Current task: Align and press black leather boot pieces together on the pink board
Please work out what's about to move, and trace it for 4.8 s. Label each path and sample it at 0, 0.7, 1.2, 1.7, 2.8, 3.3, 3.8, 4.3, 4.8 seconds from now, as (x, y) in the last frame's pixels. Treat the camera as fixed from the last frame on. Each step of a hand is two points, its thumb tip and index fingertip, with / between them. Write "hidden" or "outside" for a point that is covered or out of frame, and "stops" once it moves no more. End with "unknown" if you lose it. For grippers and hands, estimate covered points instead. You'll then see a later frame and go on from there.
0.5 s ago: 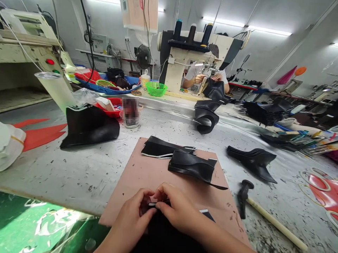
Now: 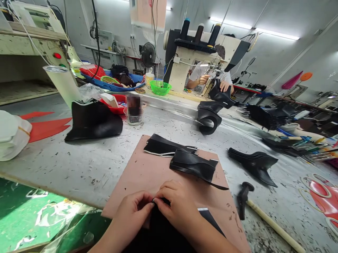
large black leather boot panel: (169, 233) (171, 233) (176, 224) (182, 218) (182, 210) (178, 211) (173, 213) (172, 218) (174, 217)
black leather strip with curved overlay: (193, 166) (193, 166) (193, 166) (193, 166) (193, 166) (193, 166) (175, 169) (174, 175) (174, 175)
left hand: (155, 202)/(156, 207) (160, 200)/(156, 204) (150, 196)/(152, 199) (154, 194)/(155, 203) (152, 192)/(153, 201) unknown
right hand: (158, 199)/(154, 203) (162, 199)/(159, 203) (203, 222)/(202, 232) unknown

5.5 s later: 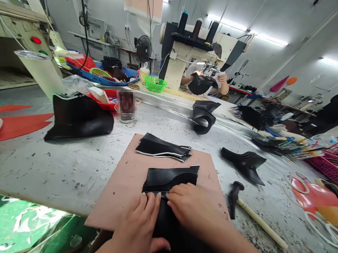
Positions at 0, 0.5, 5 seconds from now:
large black leather boot panel: (170, 228) (185, 231) hidden
left hand: (170, 247)/(158, 196) (175, 245)/(164, 195) (153, 204)/(153, 205)
right hand: (175, 197)/(174, 202) (194, 200)/(187, 188) (166, 200)/(160, 209)

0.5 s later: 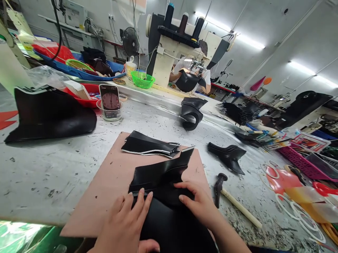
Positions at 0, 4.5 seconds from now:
left hand: (162, 244)/(151, 195) (139, 206)/(139, 207)
right hand: (181, 197)/(174, 186) (152, 200)/(146, 211)

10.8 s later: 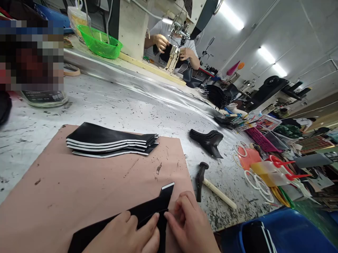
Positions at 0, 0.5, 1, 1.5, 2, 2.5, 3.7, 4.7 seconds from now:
black leather strip with curved overlay: (129, 221) (129, 224) (132, 215) (140, 218) (144, 233) stops
right hand: (173, 212)/(174, 216) (172, 226)/(162, 216) (164, 190)/(162, 195) outside outside outside outside outside

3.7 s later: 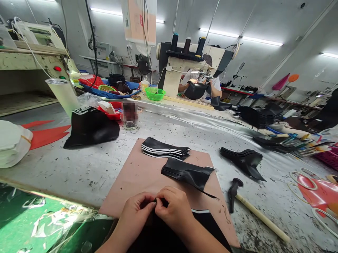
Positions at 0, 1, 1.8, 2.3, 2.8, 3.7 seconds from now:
black leather strip with curved overlay: (188, 174) (188, 174) (164, 176) (165, 176) (169, 177) (175, 177)
large black leather boot panel: (174, 233) (178, 222) (172, 226) (174, 228) (176, 230) (195, 233)
left hand: (156, 202)/(158, 204) (149, 201)/(158, 196) (158, 223)/(158, 205) (159, 243)/(160, 205) (172, 239)/(163, 197) (183, 233)/(175, 194)
right hand: (160, 200)/(155, 205) (203, 223)/(196, 220) (166, 195)/(158, 189) (169, 194)/(162, 190) (172, 199)/(170, 204) (195, 190)/(189, 182)

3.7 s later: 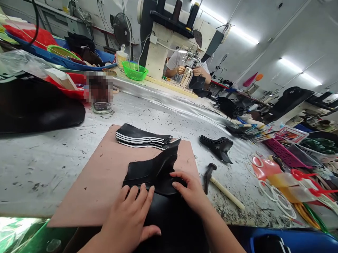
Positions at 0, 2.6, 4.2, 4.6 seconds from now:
large black leather boot panel: (172, 221) (188, 108) stops
left hand: (160, 230)/(153, 189) (79, 94)/(87, 89) unknown

